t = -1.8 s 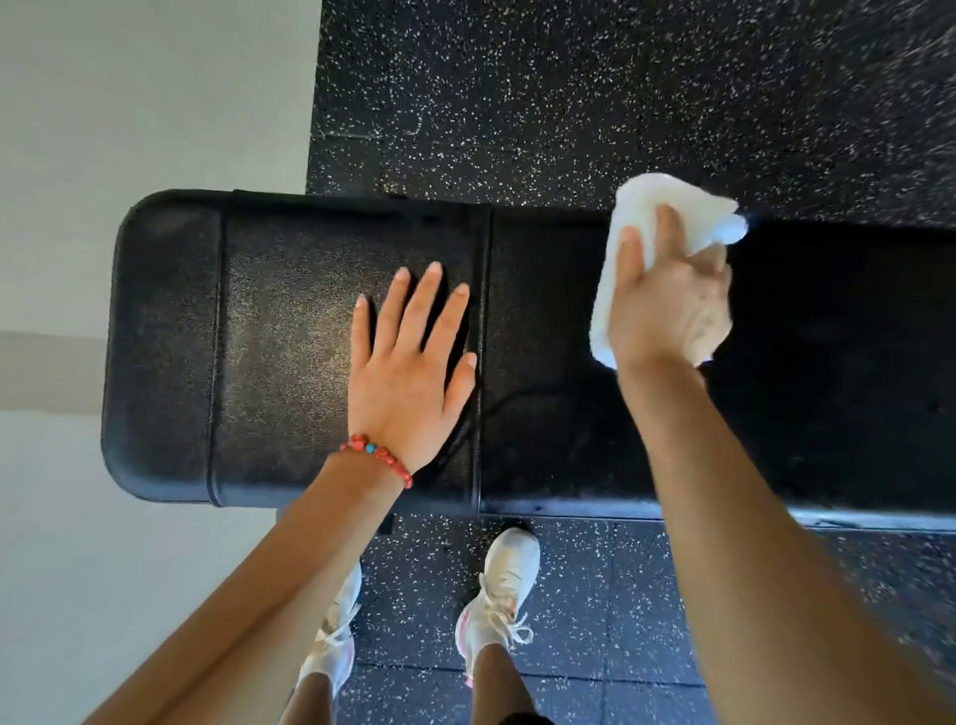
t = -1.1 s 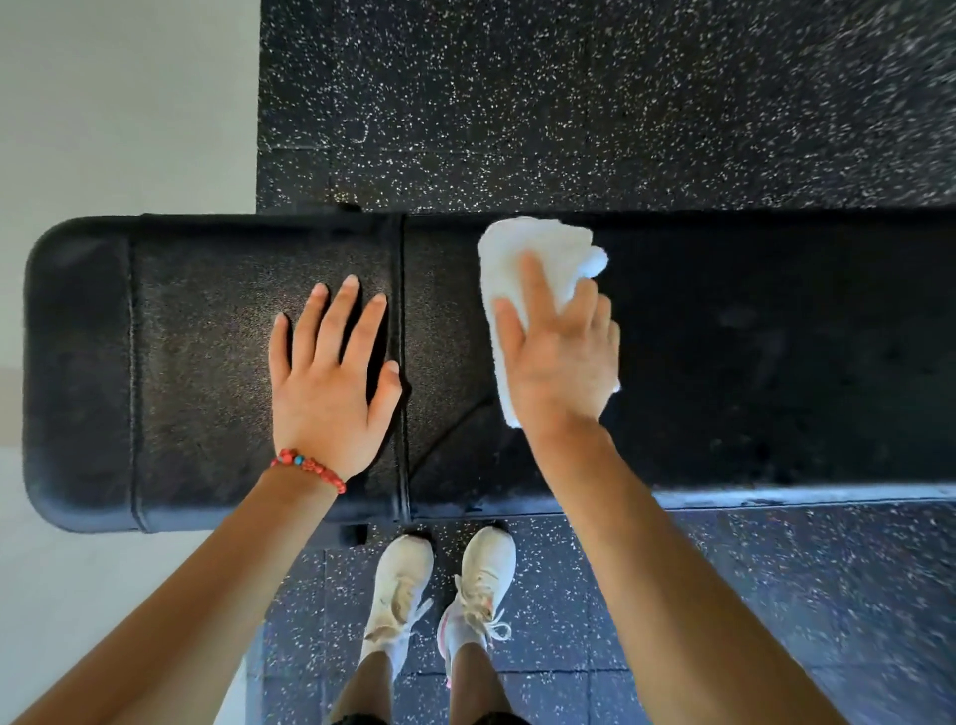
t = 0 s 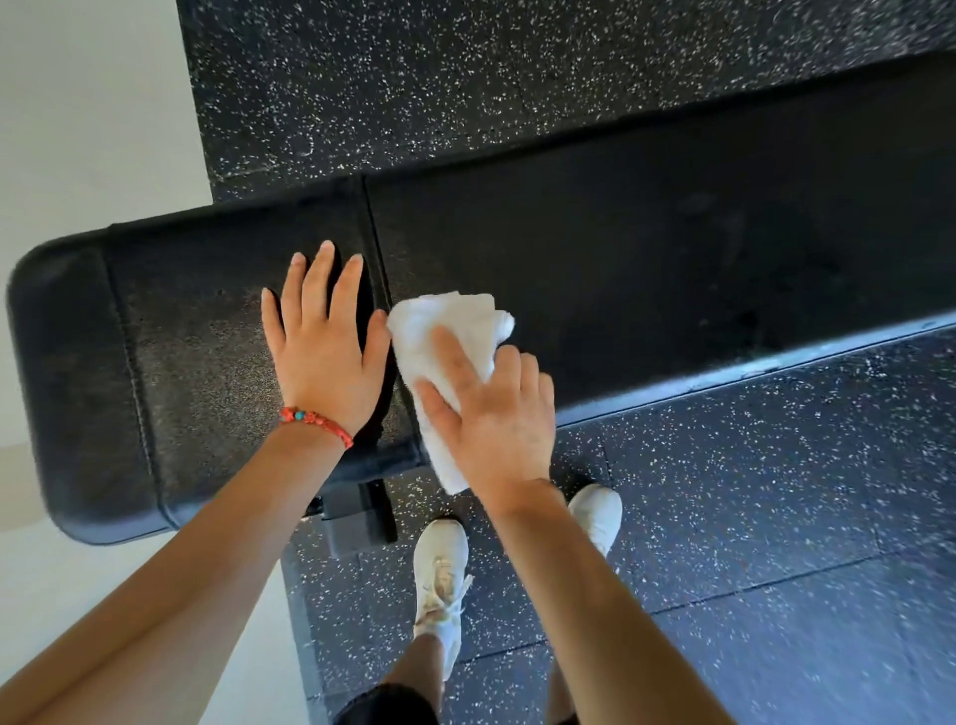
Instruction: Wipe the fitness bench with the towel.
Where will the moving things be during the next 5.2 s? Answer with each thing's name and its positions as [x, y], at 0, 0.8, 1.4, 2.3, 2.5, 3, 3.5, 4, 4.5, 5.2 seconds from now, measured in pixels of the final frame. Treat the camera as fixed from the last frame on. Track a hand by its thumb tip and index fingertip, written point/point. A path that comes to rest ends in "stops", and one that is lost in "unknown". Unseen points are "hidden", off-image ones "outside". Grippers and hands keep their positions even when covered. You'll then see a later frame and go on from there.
white towel: [445, 366] [783, 290] [741, 230] [745, 132] [709, 149] [777, 141] [839, 136] [847, 198] [812, 253] outside
left hand: [377, 307]/[350, 262] [535, 337]/[513, 281] [582, 282]/[545, 235] [604, 234]/[578, 189] [637, 223]/[612, 172] [726, 200]/[695, 151] [732, 210]/[704, 159] [738, 203]/[711, 153] [727, 279]/[709, 226] [830, 256]/[814, 204]
right hand: [426, 368]/[452, 327] [761, 283]/[793, 258] [710, 223]/[730, 197] [718, 122]/[741, 107] [694, 141]/[703, 118] [766, 135]/[769, 112] [832, 132]/[833, 108] [838, 197]/[837, 167] [797, 253]/[802, 223] outside

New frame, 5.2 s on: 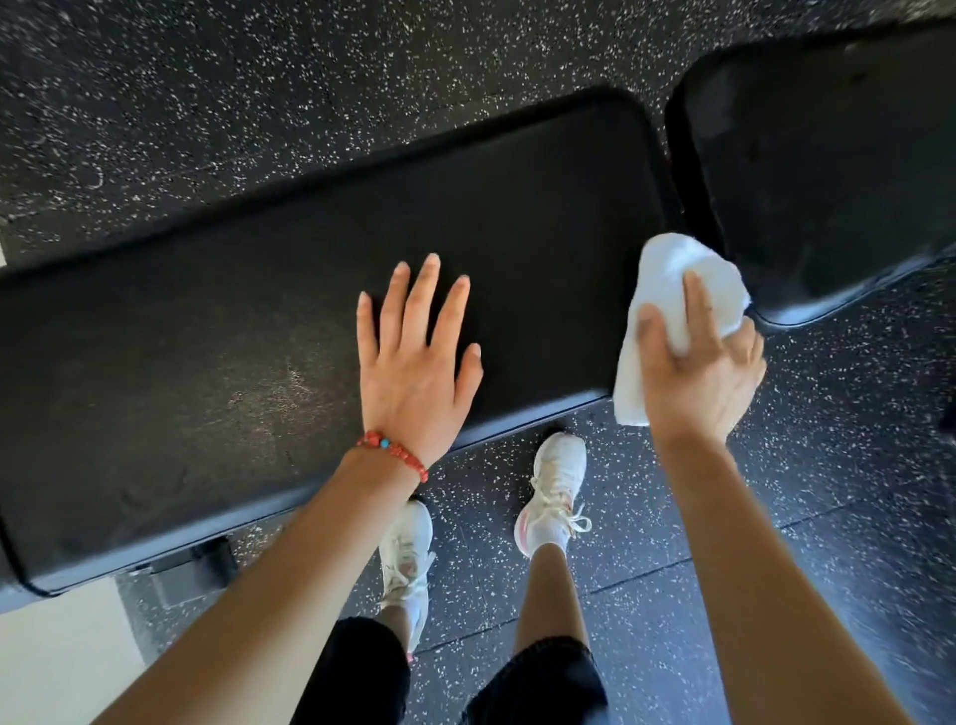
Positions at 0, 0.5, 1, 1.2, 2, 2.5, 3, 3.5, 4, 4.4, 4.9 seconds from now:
white towel: [675, 317] [653, 192] [784, 242] [787, 230] [744, 98] [883, 84] [953, 86] outside outside [899, 185] [811, 174]
left hand: [466, 339]/[453, 279] [487, 326]/[471, 272] [627, 247]/[604, 194] [647, 227]/[623, 175] [674, 151]/[657, 100] [750, 140]/[739, 88] [749, 139]/[739, 84] [801, 133]/[800, 76] [770, 155]/[767, 103] [725, 211]/[725, 160] [717, 213]/[709, 165]
right hand: [646, 308]/[683, 281] [627, 181]/[666, 135] [775, 230]/[778, 211] [757, 227]/[784, 193] [722, 90]/[747, 71] [846, 75]/[876, 54] [921, 75]/[949, 56] [947, 135]/outside [952, 181]/outside [879, 166]/[907, 159] [794, 162]/[819, 152]

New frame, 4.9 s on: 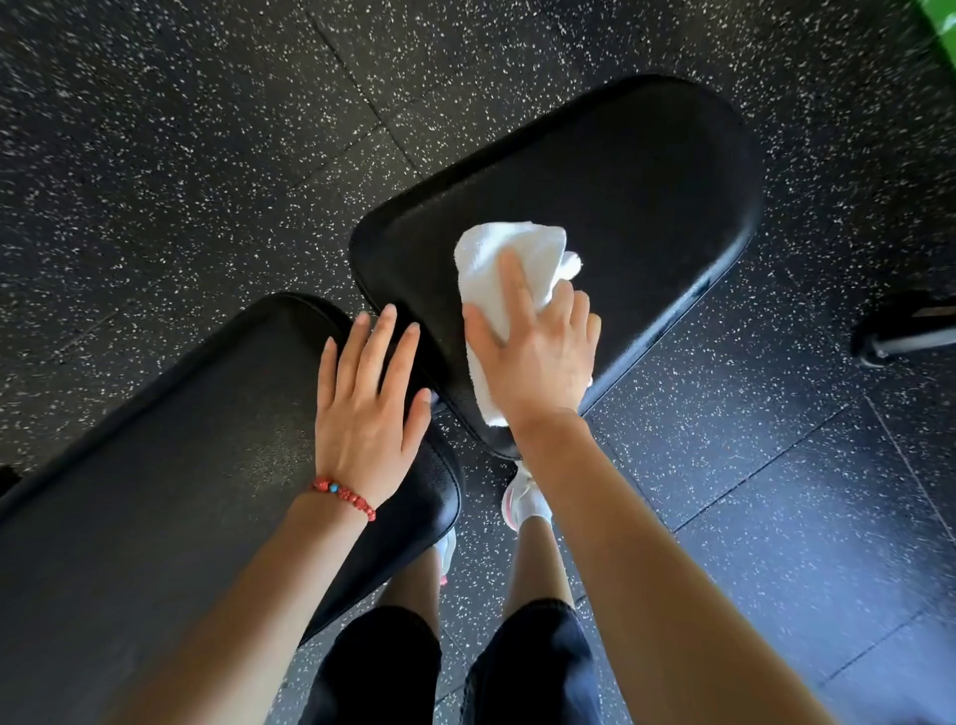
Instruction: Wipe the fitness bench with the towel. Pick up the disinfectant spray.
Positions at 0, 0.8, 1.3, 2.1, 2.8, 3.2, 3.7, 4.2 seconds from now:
white towel: [508, 302] [723, 475] outside hidden hidden hidden hidden hidden
left hand: [421, 380]/[406, 326] [470, 417]/[452, 330] outside unknown
right hand: [479, 305]/[515, 271] [731, 430]/[777, 384] outside unknown

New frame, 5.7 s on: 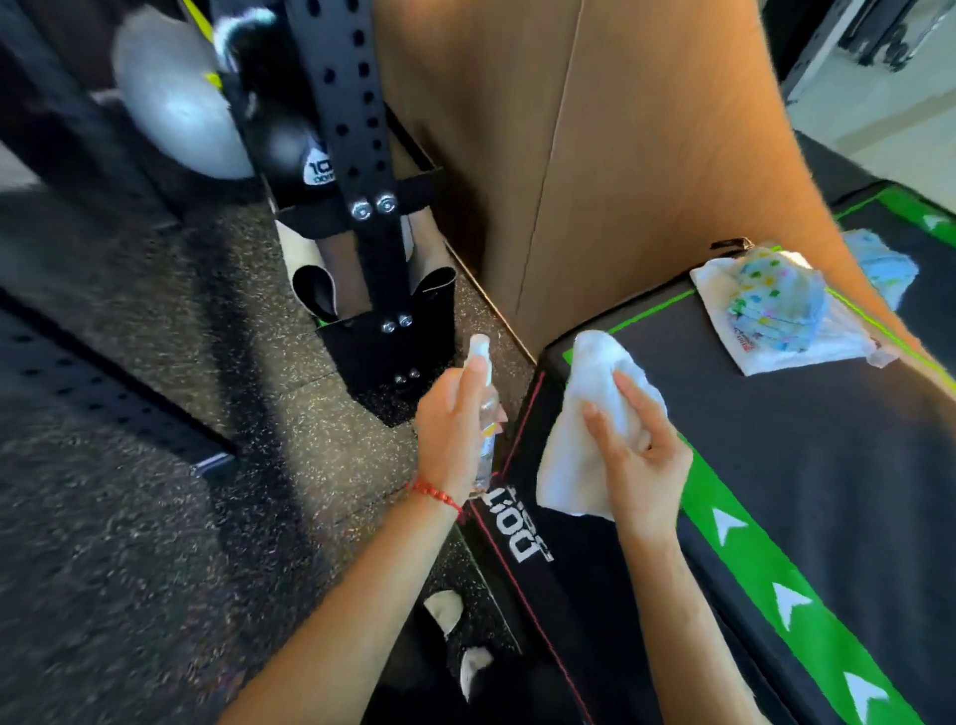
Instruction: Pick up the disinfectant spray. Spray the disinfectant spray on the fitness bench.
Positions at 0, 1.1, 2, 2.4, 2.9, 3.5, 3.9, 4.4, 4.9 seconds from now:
white towel: [595, 428] outside outside outside outside outside outside outside hidden
clear disinfectant spray bottle: [481, 419] outside outside outside outside hidden hidden hidden hidden
left hand: [485, 350]/[493, 403] outside outside outside outside unknown
right hand: [588, 401]/[611, 373] outside outside outside outside outside outside unknown

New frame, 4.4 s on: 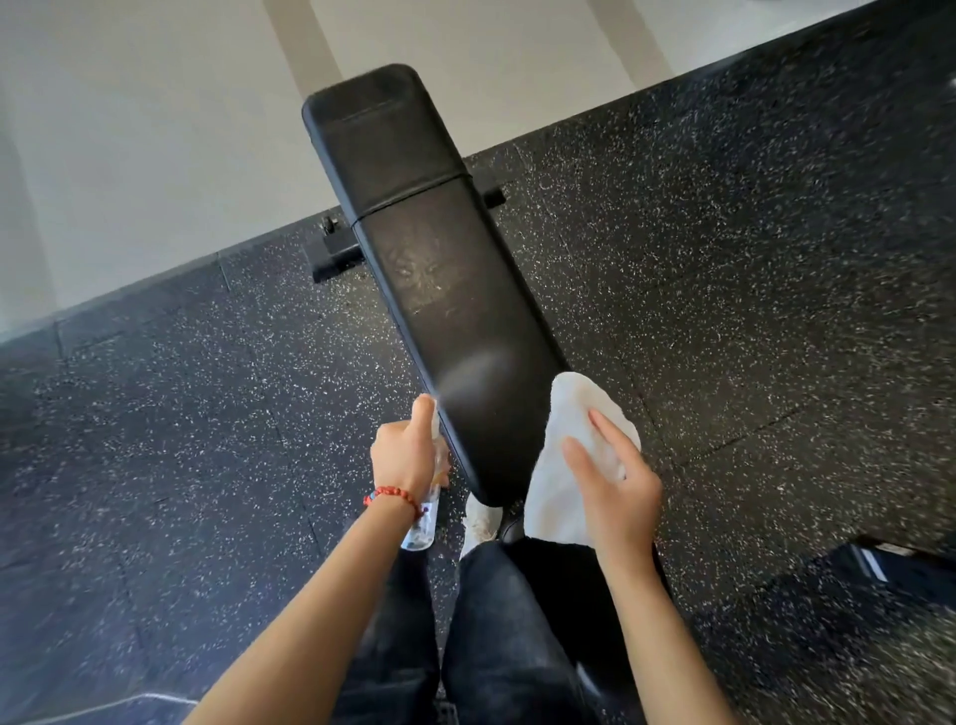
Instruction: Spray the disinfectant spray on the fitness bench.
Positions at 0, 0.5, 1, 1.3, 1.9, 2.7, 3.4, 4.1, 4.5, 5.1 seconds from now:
white towel: [577, 460] [484, 317] [372, 188] [368, 132] [300, 19] outside outside outside outside outside
clear disinfectant spray bottle: [427, 481] [327, 324] [249, 197] [233, 125] [174, 68] outside outside outside outside outside
left hand: [424, 393]/[435, 446] [336, 257]/[332, 295] [259, 135]/[260, 173] [235, 63]/[230, 100] [150, 4]/[182, 49] outside outside outside outside outside
right hand: [565, 441]/[586, 409] [475, 298]/[500, 275] [366, 172]/[392, 151] [361, 116]/[383, 96] [284, 6]/outside outside outside outside outside outside

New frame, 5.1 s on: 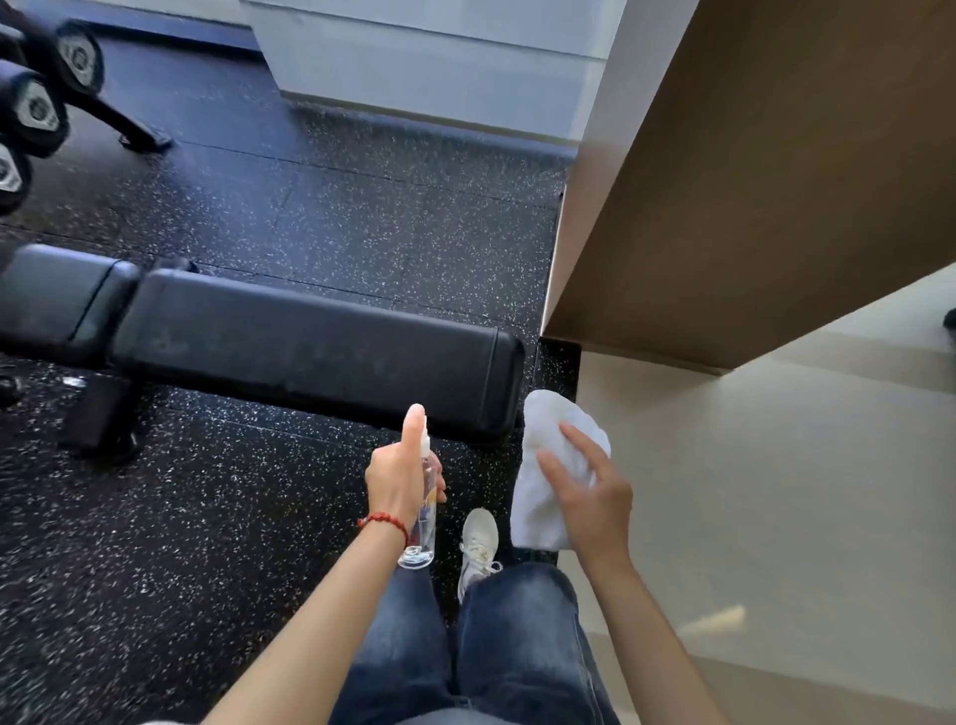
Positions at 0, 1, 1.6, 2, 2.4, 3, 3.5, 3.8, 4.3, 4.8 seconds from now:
white towel: [556, 471] [465, 366] [265, 315] [199, 278] [154, 234] [53, 198] outside outside outside outside
clear disinfectant spray bottle: [421, 496] [345, 405] [137, 365] [65, 356] [17, 315] outside outside outside outside outside
left hand: [416, 406]/[438, 469] [340, 345]/[362, 385] [135, 303]/[167, 355] [58, 306]/[85, 333] outside/[31, 299] outside outside outside outside outside
right hand: [540, 453]/[553, 425] [452, 354]/[465, 333] [254, 305]/[273, 285] [190, 272]/[200, 250] [142, 228]/[151, 210] [37, 196]/[45, 180] outside outside outside outside

